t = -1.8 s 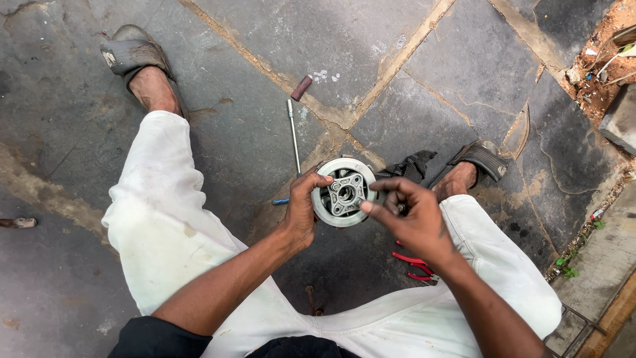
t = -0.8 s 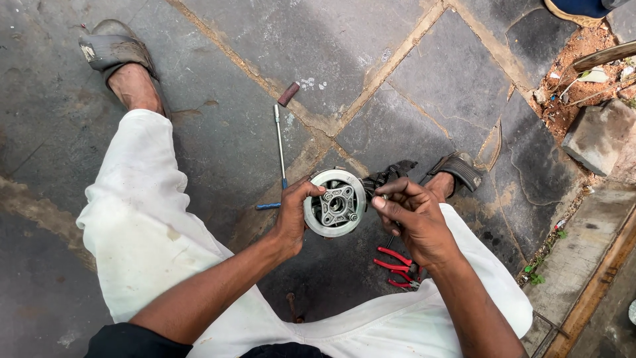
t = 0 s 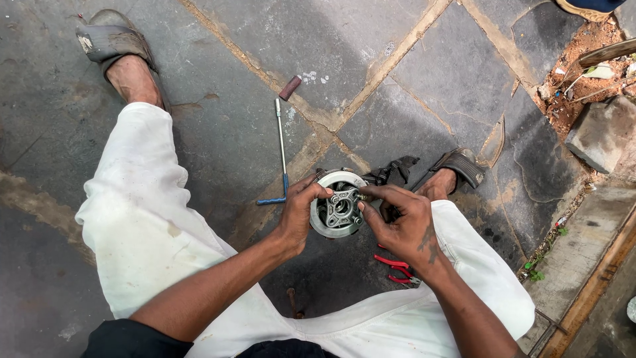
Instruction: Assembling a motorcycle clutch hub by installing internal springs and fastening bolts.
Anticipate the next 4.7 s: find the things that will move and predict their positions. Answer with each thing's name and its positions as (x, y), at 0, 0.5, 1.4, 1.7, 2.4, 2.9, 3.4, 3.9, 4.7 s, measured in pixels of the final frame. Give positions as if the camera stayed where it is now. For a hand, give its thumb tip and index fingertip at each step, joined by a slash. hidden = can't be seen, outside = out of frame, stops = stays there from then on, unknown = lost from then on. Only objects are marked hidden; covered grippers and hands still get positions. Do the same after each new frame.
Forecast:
right hand: (362, 206)/(361, 190) (359, 210)/(357, 193) (357, 208)/(358, 196) (359, 207)/(358, 195) (355, 204)/(362, 197) (358, 203)/(362, 193) (358, 202)/(359, 194) (388, 209)/(381, 185) (360, 213)/(349, 201)

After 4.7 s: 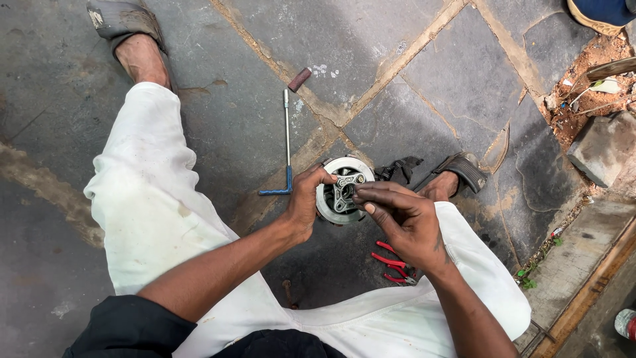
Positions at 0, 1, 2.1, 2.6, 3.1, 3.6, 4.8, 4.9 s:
round silver clutch hub: (346, 190) (349, 184) (350, 184) (350, 185) (349, 185) (349, 184) (341, 179) (339, 175)
small steel bolt: (360, 179) (365, 173) (367, 173) (366, 173) (365, 173) (365, 173) (357, 166) (354, 161)
small steel bolt: (356, 199) (346, 203) (345, 203) (344, 203) (343, 203) (343, 202) (339, 195) (337, 191)
left hand: (329, 176)/(340, 176) (341, 193)/(345, 176) (342, 193)/(345, 177) (341, 191)/(345, 178) (341, 191)/(345, 177) (340, 191)/(344, 178) (334, 187)/(337, 161) (332, 183)/(334, 156)
right hand: (368, 208)/(358, 195) (355, 217)/(352, 203) (349, 215)/(351, 198) (350, 216)/(351, 200) (348, 215)/(349, 199) (349, 214)/(350, 198) (351, 196)/(356, 182) (383, 158)/(382, 149)

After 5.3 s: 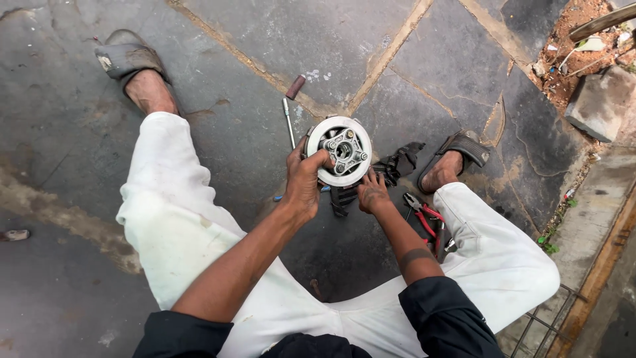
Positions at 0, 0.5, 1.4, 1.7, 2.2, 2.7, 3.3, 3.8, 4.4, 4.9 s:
round silver clutch hub: (339, 151) (330, 153) (337, 139) (321, 163) (279, 143) (269, 122) (261, 122) (262, 130) (296, 151) (294, 152)
blue T-handle socket wrench: (293, 144) (293, 144) (293, 144) (293, 144) (293, 144) (293, 144) (286, 167) (331, 129) (400, 117) (391, 124)
black striped rag: (387, 171) (387, 171) (362, 228) (351, 255) (294, 232) (272, 216) stops
small steel bolt: (350, 134) (341, 136) (340, 116) (325, 141) (281, 117) (274, 103) (268, 104) (268, 112) (306, 139) hidden
small steel bolt: (340, 168) (332, 170) (339, 152) (324, 176) (286, 161) (274, 137) (266, 138) (263, 144) (292, 163) hidden
left hand: (329, 159)/(333, 140) (321, 162)/(327, 139) (301, 130)/(335, 120) (279, 154)/(319, 136) (228, 140)/(273, 114) (231, 108)/(265, 99) (224, 106)/(260, 104) (224, 106)/(259, 88) (276, 125)/(297, 138) (279, 129)/(294, 139)
right hand: (362, 198)/(356, 190) (365, 197)/(366, 198) (400, 241)/(393, 207) (364, 204)/(350, 197) (285, 214)/(281, 202) (282, 173)/(289, 168) (288, 147)/(286, 142) (354, 124)/(341, 112) (443, 106)/(445, 90) (439, 114)/(439, 102)

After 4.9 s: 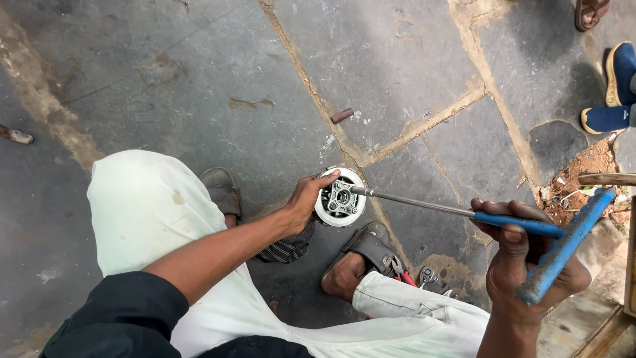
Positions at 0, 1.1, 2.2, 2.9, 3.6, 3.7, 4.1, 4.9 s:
blue T-handle socket wrench: (479, 216) (465, 208) (472, 206) (488, 205) (494, 212) (502, 216) (543, 225) (566, 237)
right hand: (514, 220)/(510, 208) (498, 209)/(509, 197) (486, 203)/(497, 190) (485, 195)/(499, 177) (473, 205)/(487, 188) (475, 211)/(486, 184) (470, 197)/(477, 188) (475, 203)/(486, 180)

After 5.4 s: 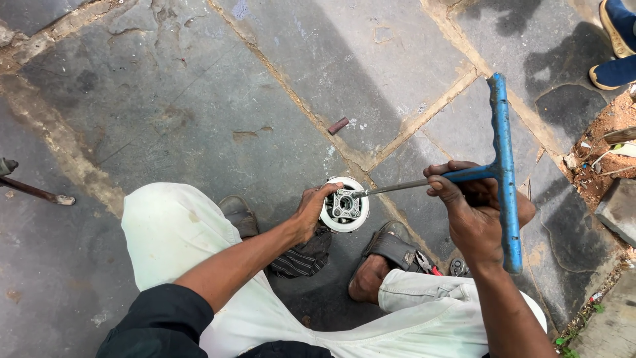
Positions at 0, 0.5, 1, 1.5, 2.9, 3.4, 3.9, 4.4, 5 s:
round silver clutch hub: (344, 204) (344, 205) (346, 206) (343, 209) (336, 204) (335, 200) (332, 194) (336, 194) (338, 194)
blue T-handle socket wrench: (445, 178) (448, 184) (450, 184) (440, 197) (444, 183) (448, 171) (449, 159) (453, 160) (441, 186)
left hand: (338, 185)/(342, 194) (339, 186)/(342, 195) (341, 187)/(345, 197) (339, 190)/(342, 200) (333, 186)/(335, 196) (331, 183)/(332, 192) (323, 178)/(329, 186) (327, 179)/(333, 187) (329, 178)/(337, 187)
right hand: (439, 179)/(452, 163) (442, 182)/(446, 169) (517, 214)/(498, 136) (535, 203)/(516, 181) (468, 162)/(510, 138) (470, 160)/(500, 141) (497, 156)/(517, 130) (474, 158)/(508, 139) (448, 187)/(453, 166)

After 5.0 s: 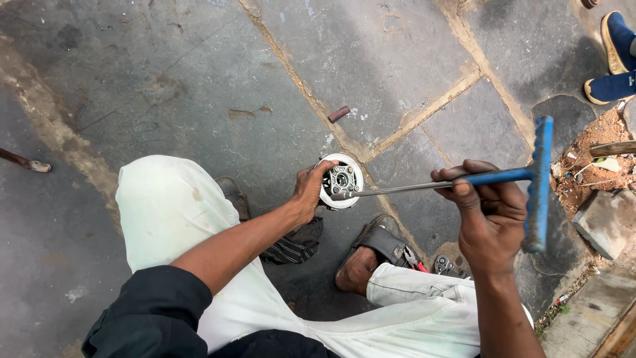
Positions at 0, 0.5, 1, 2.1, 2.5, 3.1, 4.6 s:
blue T-handle socket wrench: (457, 182) (450, 190) (439, 200) (444, 187) (438, 187) (439, 195) (437, 185)
right hand: (465, 184)/(471, 163) (449, 197)/(461, 172) (439, 208)/(444, 179) (445, 187)/(458, 170) (444, 191)/(449, 173) (453, 199)/(450, 177) (430, 186)/(443, 174)

